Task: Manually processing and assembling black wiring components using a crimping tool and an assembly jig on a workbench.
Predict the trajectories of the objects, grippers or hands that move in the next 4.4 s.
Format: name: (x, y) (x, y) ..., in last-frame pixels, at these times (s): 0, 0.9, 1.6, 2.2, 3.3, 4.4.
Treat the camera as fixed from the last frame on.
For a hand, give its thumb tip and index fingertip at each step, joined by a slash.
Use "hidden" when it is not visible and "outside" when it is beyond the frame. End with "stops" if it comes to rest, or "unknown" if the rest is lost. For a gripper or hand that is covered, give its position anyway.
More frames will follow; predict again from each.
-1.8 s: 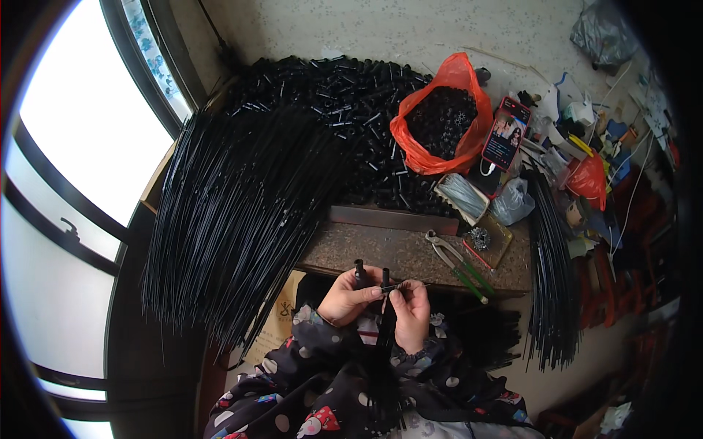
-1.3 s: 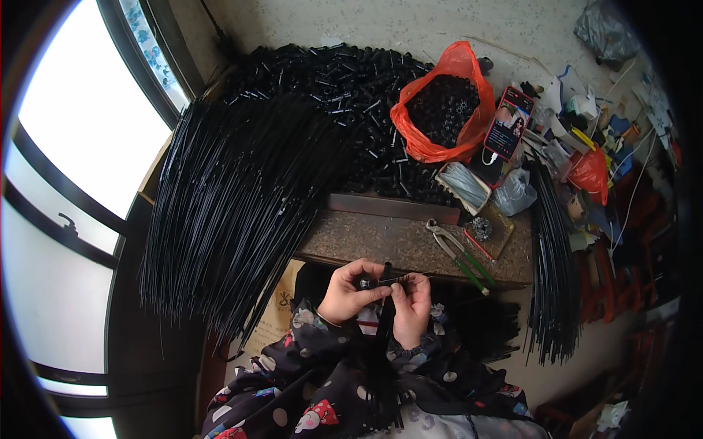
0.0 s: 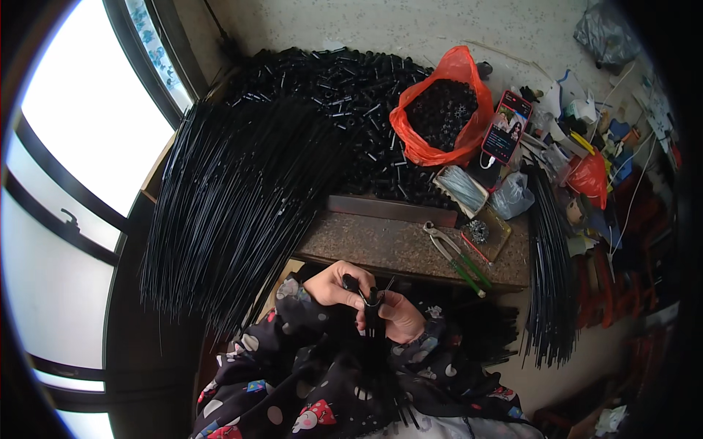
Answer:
bundle of black umbrella ribs: (375, 342) (376, 331) (378, 334) (380, 339) (407, 281) (375, 282)
black plastic runner sleeve: (353, 284) (384, 255) (380, 260) (401, 276) (427, 243) (384, 252)
left hand: (363, 306)/(366, 301) (383, 270)/(392, 255) (390, 268)/(380, 270) (395, 311)/(392, 288) (389, 319)/(390, 238) (389, 291)/(394, 272)
right hand: (381, 307)/(368, 303) (383, 294)/(380, 295) (387, 294)/(378, 288) (401, 301)/(390, 291) (411, 281)/(413, 272) (390, 285)/(403, 277)

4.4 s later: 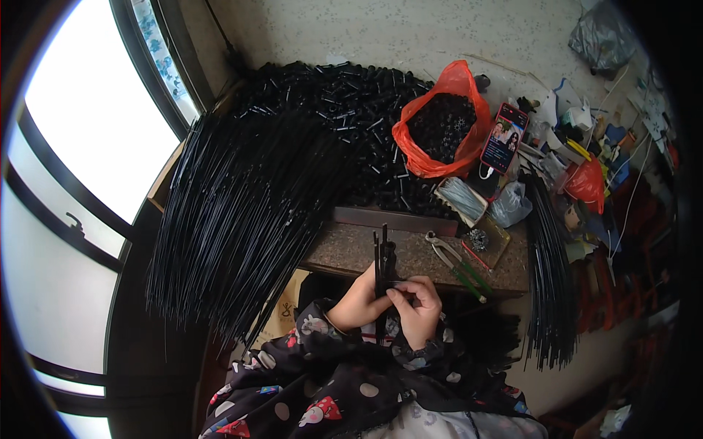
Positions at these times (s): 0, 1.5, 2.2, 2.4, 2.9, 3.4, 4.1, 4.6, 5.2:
bundle of black umbrella ribs: (381, 288) (361, 263) (352, 261) (342, 249) (335, 246) (340, 241) (333, 258) (326, 267) (321, 247)
green-handled pincers: (457, 264) (437, 270) (401, 315) (426, 274) (412, 301) (400, 303) (403, 301) (398, 312) (421, 282)
black plastic runner sleeve: (390, 258) (370, 242) (365, 240) (363, 239) (359, 238) (354, 236) (334, 236) (329, 254) (325, 235)
left hand: (395, 296)/(399, 278) (396, 309)/(382, 213) (384, 320)/(382, 218) (387, 297)/(376, 226) (376, 307)/(376, 241) (385, 302)/(378, 242) (393, 278)/(374, 244) (385, 282)/(368, 258) (345, 279)/(353, 256)
right hand: (396, 290)/(407, 282) (438, 310)/(442, 298) (414, 354)/(404, 339) (446, 304)/(448, 279) (425, 337)/(419, 327) (414, 336)/(408, 314) (398, 328)/(404, 312) (399, 336)/(404, 320) (435, 337)/(437, 317)

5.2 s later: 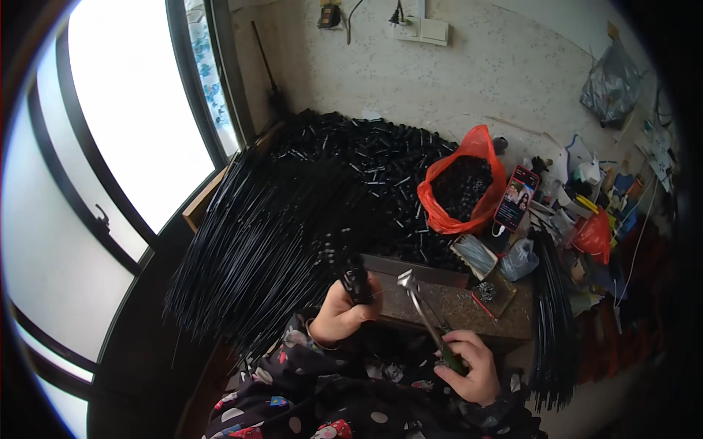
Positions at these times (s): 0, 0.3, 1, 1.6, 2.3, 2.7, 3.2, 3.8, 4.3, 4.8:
bundle of black umbrella ribs: (351, 283) (367, 290) (361, 276) (357, 281) (381, 291) (385, 293) (387, 293) (403, 299) (423, 318) (422, 316)
green-handled pincers: (431, 320) (431, 322) (438, 313) (418, 333) (417, 340) (418, 346) (408, 343) (472, 281) (513, 267) (495, 291)
black plastic runner sleeve: (356, 274) (384, 278) (372, 254) (367, 268) (396, 278) (397, 282) (391, 277) (408, 298) (421, 302) (435, 307)
left hand: (370, 311)/(376, 294) (387, 309)/(378, 278) (378, 287)/(381, 284) (382, 294)/(386, 281) (419, 340)/(409, 289) (424, 325)/(406, 299) (427, 312)/(413, 288) (436, 329)/(431, 293) (448, 338)/(448, 310) (452, 340)/(444, 294)
right hand: (439, 368)/(441, 352) (454, 357)/(456, 347) (467, 347)/(469, 329) (435, 361)/(439, 338) (412, 372)/(414, 348) (420, 374)/(404, 350) (402, 369)/(403, 366) (487, 299)/(486, 290) (482, 292)/(489, 286) (440, 326)/(453, 313)

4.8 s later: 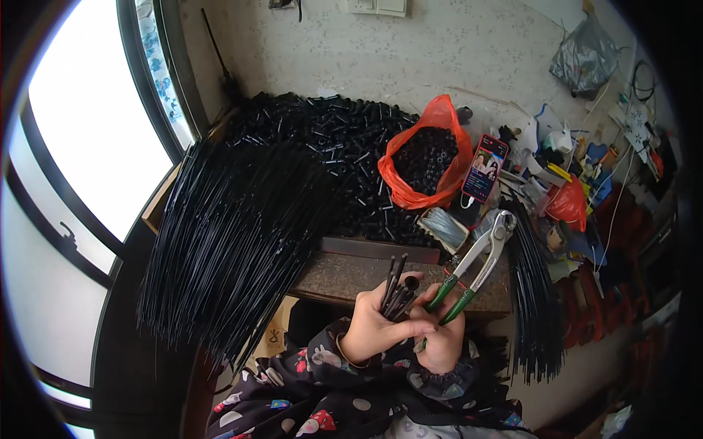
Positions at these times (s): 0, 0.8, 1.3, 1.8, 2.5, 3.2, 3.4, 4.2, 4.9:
bundle of black umbrella ribs: (393, 302) (342, 273) (355, 286) (333, 282) (298, 297) (455, 326) (445, 312) (439, 273) (442, 279)
green-handled pincers: (472, 271) (389, 331) (406, 331) (394, 329) (433, 287) stops
black plastic runner sleeve: (408, 291) (346, 259) (368, 276) (340, 272) (310, 298) hidden hidden hidden hidden
left hand: (429, 326)/(416, 276) (374, 310)/(367, 246) (389, 300)/(377, 286) (386, 302)/(369, 281) (340, 316)/(324, 305) (373, 329)/(386, 344) (379, 352)/(370, 353) (426, 210)/(424, 198) (387, 180)/(390, 172)
right hand: (414, 312)/(428, 296) (399, 357)/(389, 345) (414, 359)/(404, 339) (396, 351)/(395, 321) (434, 302)/(449, 298) (570, 307)/(542, 285) (462, 301)/(450, 294) (463, 267)/(451, 263) (466, 268)/(460, 260)

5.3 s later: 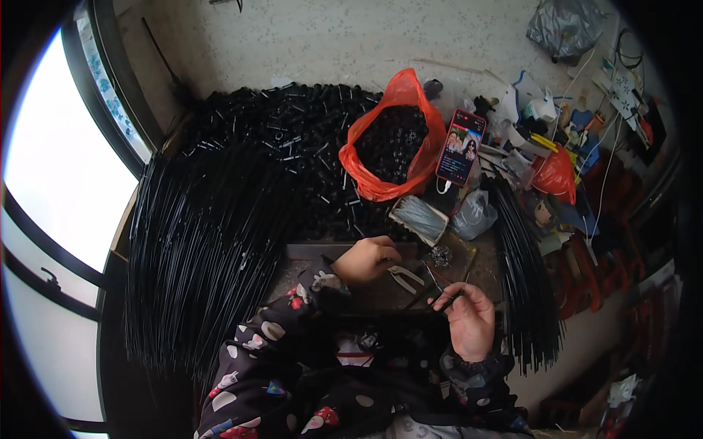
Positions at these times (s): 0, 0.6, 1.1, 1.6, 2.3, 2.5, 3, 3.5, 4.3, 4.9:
bundle of black umbrella ribs: (423, 309) (447, 328) (361, 349) (357, 360) (386, 346) (385, 348) (371, 358) (367, 374) (311, 337) hidden
green-handled pincers: (415, 284) (415, 284) (415, 284) (415, 284) (415, 284) (415, 284) (415, 284) (415, 284) (415, 287) (382, 328)
small black plastic notch cap: hidden (420, 263) (351, 320) (350, 335) (394, 319) (389, 324) (371, 334) (373, 363) (309, 326) hidden
left hand: (392, 264)/(398, 261) (424, 266)/(424, 256) (337, 320)/(348, 303) (333, 338)/(344, 327) (383, 335)/(378, 328) (380, 337)/(374, 332) (380, 355)/(368, 334) (360, 389)/(394, 362) (333, 331)/(333, 332) (284, 288)/(318, 267)
right hand: (460, 300)/(447, 290) (454, 324)/(449, 314) (375, 336)/(372, 323) (361, 342)/(365, 325) (398, 327)/(395, 305) (396, 331)/(391, 309) (379, 340)/(378, 324) (365, 375)/(376, 307) (418, 313)/(425, 297) (405, 371)/(414, 358)

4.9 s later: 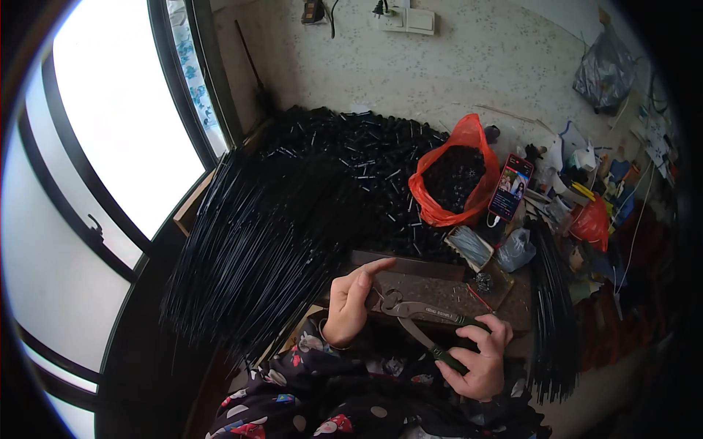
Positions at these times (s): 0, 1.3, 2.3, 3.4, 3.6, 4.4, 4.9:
bundle of black umbrella ribs: hidden (363, 320) (391, 314) (389, 312) (406, 321) (424, 335) (383, 312)
green-handled pincers: (431, 326) (411, 349) (416, 346) (474, 271) (506, 259) (503, 333) (416, 344)
small black plastic notch cap: hidden (360, 307) (389, 300) (390, 304) (407, 313) (426, 324) (382, 300)
left hand: (363, 271)/(390, 262) (393, 333)/(393, 290) (422, 311)/(417, 295) (422, 316)/(417, 289) (436, 332)/(439, 305) (456, 341)/(440, 287) (416, 323)/(413, 279)
right hand: (443, 368)/(454, 355) (427, 375)/(430, 354) (408, 382)/(401, 366) (486, 290)/(491, 282) (487, 283)/(495, 279) (431, 328)/(452, 321) (425, 374)/(417, 359)

